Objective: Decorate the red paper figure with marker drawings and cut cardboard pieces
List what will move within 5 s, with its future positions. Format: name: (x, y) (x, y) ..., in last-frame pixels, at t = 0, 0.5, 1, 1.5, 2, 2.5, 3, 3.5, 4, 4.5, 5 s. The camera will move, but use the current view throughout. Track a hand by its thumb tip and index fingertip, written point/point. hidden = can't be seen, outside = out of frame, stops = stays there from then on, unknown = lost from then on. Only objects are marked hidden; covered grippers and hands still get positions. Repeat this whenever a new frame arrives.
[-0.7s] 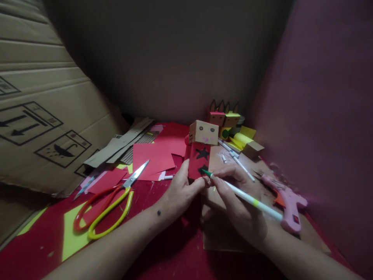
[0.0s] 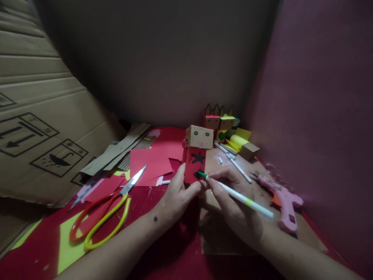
white marker with green tip: (236, 194) (236, 193) (238, 194) (242, 189) (243, 194) (234, 207) (233, 206) (234, 205) (233, 207) (233, 207) (232, 204)
left hand: (206, 179)/(202, 171) (204, 179)/(202, 171) (204, 179)/(202, 171) (201, 177)/(202, 171) (199, 179)/(203, 169) (194, 166)/(205, 169) (191, 160)/(205, 164) (187, 158)/(205, 164) (188, 158)/(203, 164) (190, 158)/(205, 164) (184, 161)/(202, 160)
right hand: (210, 181)/(210, 183) (212, 179)/(210, 182) (214, 177)/(213, 181) (217, 171)/(217, 173) (218, 173)/(218, 170) (212, 188)/(209, 179) (211, 187)/(209, 181) (214, 186)/(208, 183) (213, 187)/(209, 186) (212, 191)/(206, 189) (212, 184)/(206, 183)

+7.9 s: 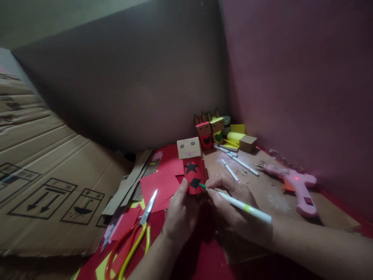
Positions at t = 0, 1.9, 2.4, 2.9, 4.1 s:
right hand: (211, 191)/(207, 195) (213, 197)/(209, 201) (211, 198)/(208, 202) (211, 197)/(207, 201) (215, 183)/(210, 181)

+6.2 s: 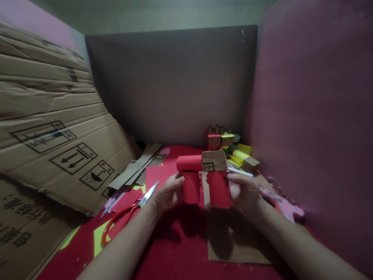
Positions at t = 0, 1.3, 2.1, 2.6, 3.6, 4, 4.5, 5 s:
red paper figure with cardboard head: (204, 173) (210, 179) (212, 180) (221, 186) (222, 188) (223, 188) (225, 192) (225, 192)
white marker with green tip: (240, 172) (246, 171) (248, 172) (251, 170) (245, 170) (239, 168) (255, 162) (293, 166)
left hand: (187, 176)/(195, 172) (207, 198)/(203, 172) (210, 203)/(207, 187) (224, 220)/(220, 201) (229, 227)/(228, 198) (231, 231)/(228, 197) (203, 197)/(206, 191) (218, 162)/(212, 150)
right hand: (227, 176)/(218, 157) (229, 166)/(231, 154) (228, 170)/(230, 158) (233, 170)/(233, 157) (228, 168)/(227, 157) (226, 163)/(225, 159) (239, 154)/(234, 152) (263, 154)/(255, 151)

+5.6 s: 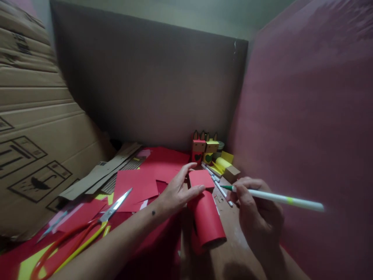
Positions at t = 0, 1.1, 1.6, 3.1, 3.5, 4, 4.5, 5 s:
white marker with green tip: (273, 197) (257, 213) (256, 214) (247, 208) (244, 210) (244, 213) (267, 207) (254, 202)
left hand: (206, 184)/(199, 166) (207, 187)/(201, 169) (207, 188)/(201, 170) (206, 185)/(207, 171) stops
right hand: (237, 188)/(235, 191) (225, 203)/(223, 205) (225, 203)/(223, 208) (218, 200)/(216, 202) (215, 201)/(212, 202) (216, 209)/(215, 215) (234, 196)/(232, 205) (226, 193)/(222, 202)

